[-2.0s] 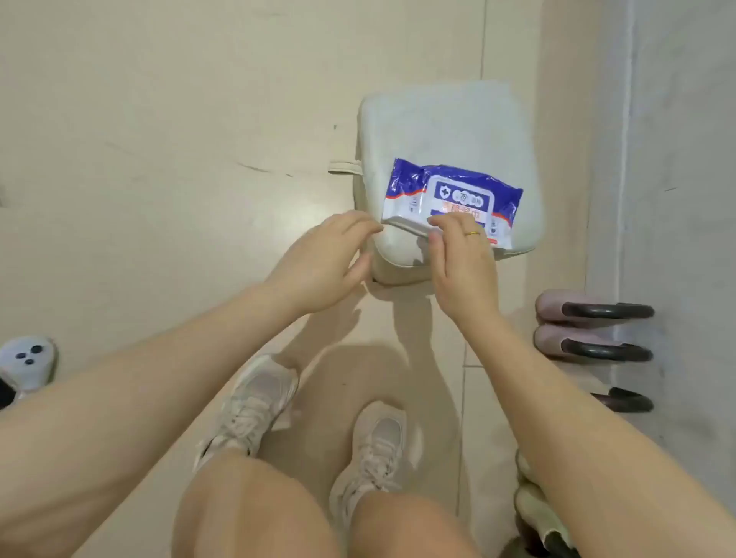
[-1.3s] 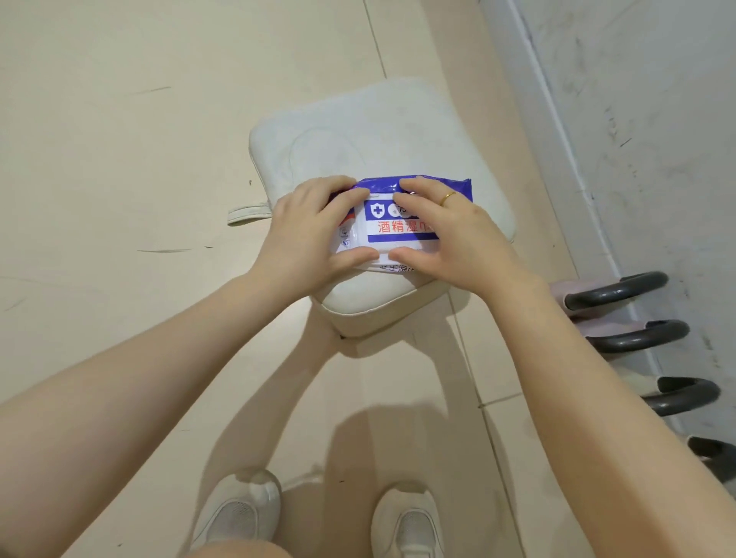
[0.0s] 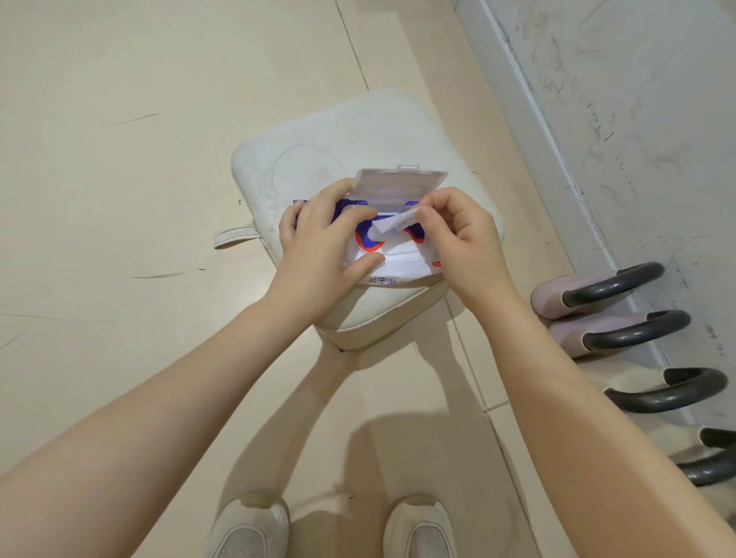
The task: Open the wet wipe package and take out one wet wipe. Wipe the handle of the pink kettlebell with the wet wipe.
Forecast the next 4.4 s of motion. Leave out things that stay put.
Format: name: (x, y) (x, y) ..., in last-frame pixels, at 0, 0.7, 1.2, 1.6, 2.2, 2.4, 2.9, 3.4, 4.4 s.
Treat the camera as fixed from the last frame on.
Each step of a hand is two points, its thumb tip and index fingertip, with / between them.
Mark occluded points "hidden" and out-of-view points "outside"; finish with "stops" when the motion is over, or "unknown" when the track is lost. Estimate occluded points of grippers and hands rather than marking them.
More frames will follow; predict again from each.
blue and white alcohol wipe package: (374, 239) (398, 239) (388, 228) (388, 229) (385, 225) (387, 224) (385, 226) (375, 212) (375, 212)
white wet wipe: (397, 222) (505, 265) (470, 242) (450, 258) (446, 253) (442, 235) (451, 255) (542, 328) (654, 323)
left hand: (379, 255)/(372, 217) (377, 270)/(373, 247) (392, 259)/(398, 262) (388, 248)/(380, 261) (407, 264)/(398, 200) (393, 235)/(390, 188) (384, 269)/(384, 252) (565, 343)/(557, 273) (651, 326)/(646, 323)
right hand: (422, 211)/(416, 218) (550, 253)/(566, 282) (525, 208)/(516, 207) (439, 267)/(458, 249) (434, 253)/(442, 219) (429, 224)/(446, 199) (447, 269)/(429, 230) (536, 305)/(536, 279) (679, 298)/(664, 301)

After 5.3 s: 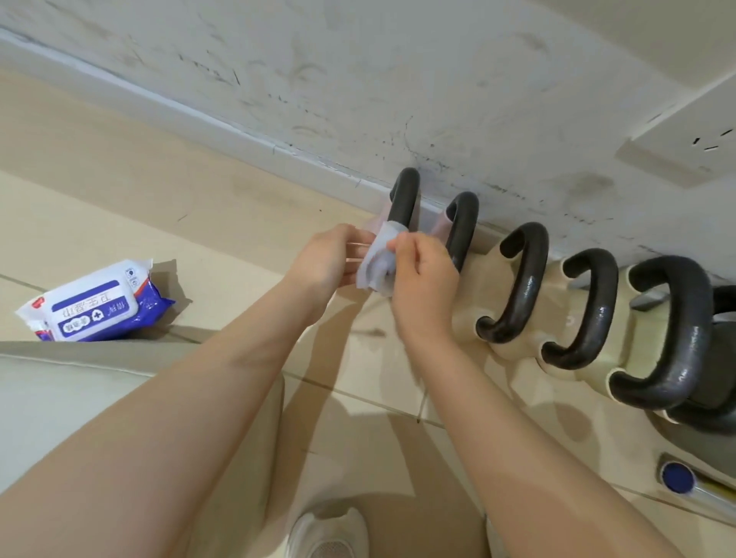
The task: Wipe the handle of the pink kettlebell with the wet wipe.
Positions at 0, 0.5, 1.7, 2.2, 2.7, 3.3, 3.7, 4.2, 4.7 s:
white wet wipe: (381, 258) (379, 238) (369, 260) (362, 267) (367, 271) (381, 230) (381, 262) (388, 246) (394, 214)
pink kettlebell with black handle: (398, 213) (398, 213) (398, 213) (398, 213) (398, 213) (398, 213) (386, 230) stops
left hand: (355, 232)/(382, 238) (332, 206)/(358, 231) (305, 189)/(334, 213) (318, 201)/(344, 228) (371, 295)/(367, 289) (357, 297)/(374, 270) (350, 297)/(369, 278) (384, 279)/(388, 257) (407, 255)/(394, 241)
right hand: (408, 232)/(388, 250) (395, 197)/(398, 212) (379, 297)/(388, 278) (389, 287)/(387, 291) (388, 274)/(375, 266) (375, 291)/(367, 268) (379, 270)/(369, 226) (406, 244)/(394, 240) (405, 209)/(396, 165)

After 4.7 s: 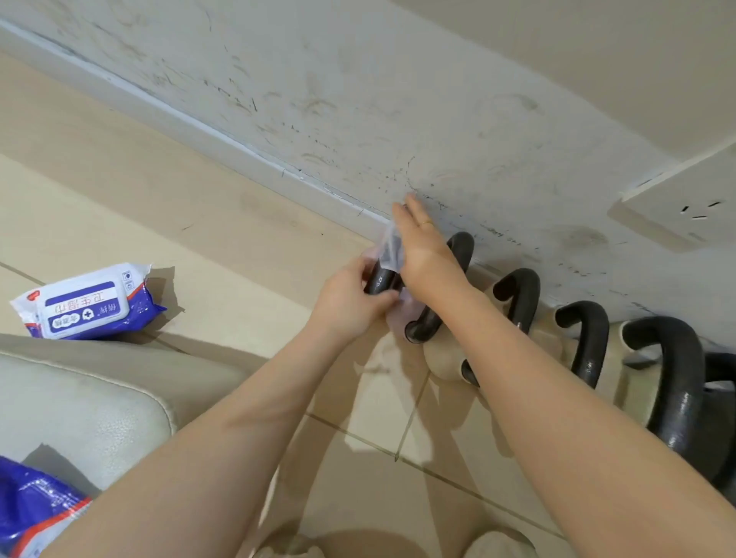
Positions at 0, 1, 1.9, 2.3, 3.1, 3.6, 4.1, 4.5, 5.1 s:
white wet wipe: (390, 246) (350, 305) (373, 253) (376, 273) (380, 238) (385, 242) (376, 284) (374, 317) (437, 292)
pink kettlebell with black handle: (385, 265) (365, 306) (367, 290) (369, 297) (375, 266) (383, 265) (386, 258) stops
pink kettlebell with black handle: (435, 299) (435, 299) (435, 299) (435, 299) (435, 299) (435, 299) (435, 299) (435, 299) (452, 320)
left hand: (396, 288)/(386, 273) (363, 370)/(355, 348) (373, 335)/(362, 327) (374, 335)/(364, 323) (382, 288)/(384, 281) (346, 265)/(356, 259) (334, 249)/(346, 262) (319, 266)/(337, 267) (421, 292)/(406, 276)
right hand: (400, 242)/(396, 199) (343, 306)/(369, 319) (374, 253)/(368, 231) (370, 251)/(366, 268) (377, 236)/(361, 248) (370, 244)/(373, 257) (372, 280)/(383, 274) (391, 322)/(381, 290) (447, 322)/(423, 262)

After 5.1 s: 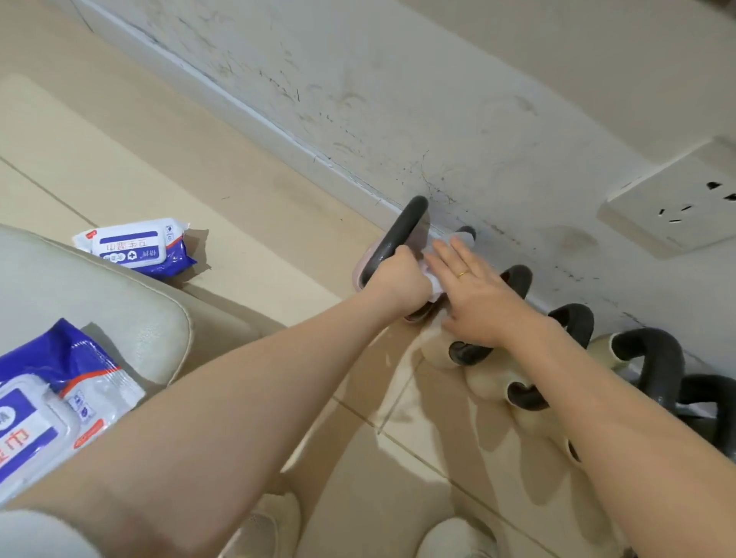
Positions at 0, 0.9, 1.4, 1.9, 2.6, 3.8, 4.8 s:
white wet wipe: (435, 274) (449, 248) (434, 255) (416, 297) (429, 281) (437, 292) (437, 297)
pink kettlebell with black handle: (437, 282) (440, 278) (426, 293) (419, 303) (434, 287) (444, 264) (444, 264)
left hand: (419, 269)/(409, 257) (453, 292)/(423, 293) (419, 324)/(398, 326) (423, 320)/(401, 327) (414, 311)/(433, 296) (420, 236)/(433, 265) (410, 245)/(422, 281)
right hand: (440, 303)/(426, 245) (466, 250)/(447, 239) (445, 260)/(425, 254) (428, 288)/(413, 283) (433, 273)/(424, 270) (424, 290)/(422, 283) (445, 285)/(428, 277)

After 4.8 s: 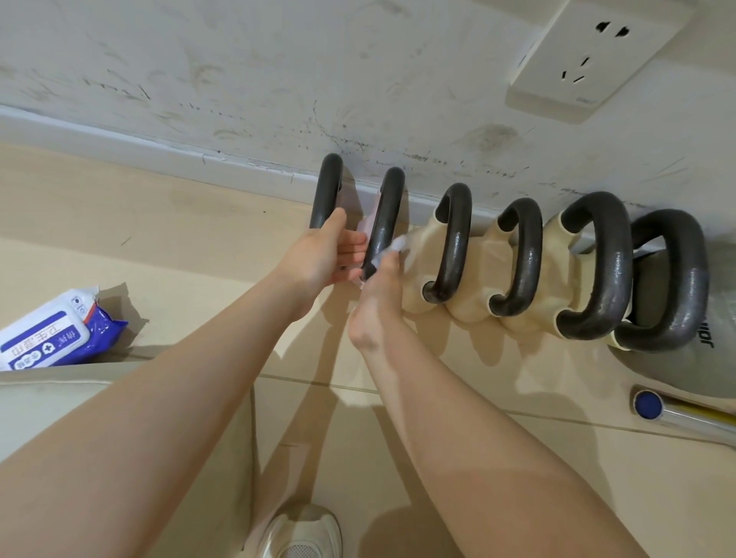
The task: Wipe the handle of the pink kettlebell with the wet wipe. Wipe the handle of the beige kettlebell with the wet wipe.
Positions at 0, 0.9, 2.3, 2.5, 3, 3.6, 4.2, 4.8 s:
white wet wipe: (391, 250) (420, 262) (505, 232) (521, 190) (475, 213) (430, 234) (410, 224) hidden
beige kettlebell with black handle: (437, 247) (437, 247) (437, 247) (437, 247) (448, 259) (446, 261) (435, 257) (447, 260)
left hand: (341, 210)/(369, 241) (396, 234)/(411, 240) (435, 236)/(437, 239) (462, 238)/(446, 231) (484, 252)/(449, 265) (470, 271)/(453, 285) (449, 283)/(440, 292) (469, 260)/(455, 274)
right hand: (393, 235)/(374, 234) (406, 224)/(394, 233) (539, 196)/(531, 200) (510, 183)/(514, 177) (478, 228)/(432, 218) (466, 225)/(431, 225) (435, 217)/(423, 207) (454, 252)/(435, 245)

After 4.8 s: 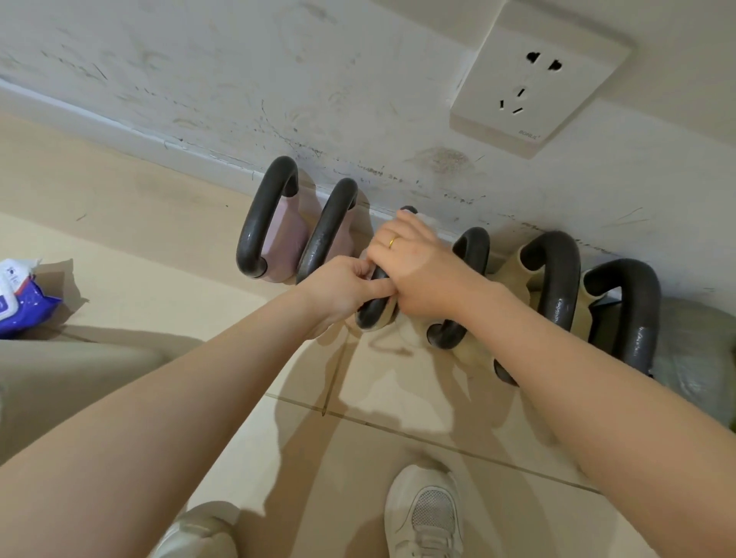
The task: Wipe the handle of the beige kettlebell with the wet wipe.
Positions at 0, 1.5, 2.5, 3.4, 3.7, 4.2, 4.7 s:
white wet wipe: hidden (374, 263) (356, 301) (362, 318) (357, 318) (358, 313) (359, 308)
beige kettlebell with black handle: (382, 282) (385, 268) stops
left hand: (401, 285)/(388, 298) (333, 217)/(369, 248) (412, 229)/(395, 256) (402, 229)/(395, 243) (368, 223)/(380, 221) (304, 231)/(326, 237) (302, 245)/(325, 253)
right hand: (392, 274)/(375, 265) (388, 237)/(379, 248) (352, 281)/(365, 281) (351, 311)/(358, 296) (364, 309)/(371, 280) (352, 353)/(371, 308) (368, 289)/(387, 284)

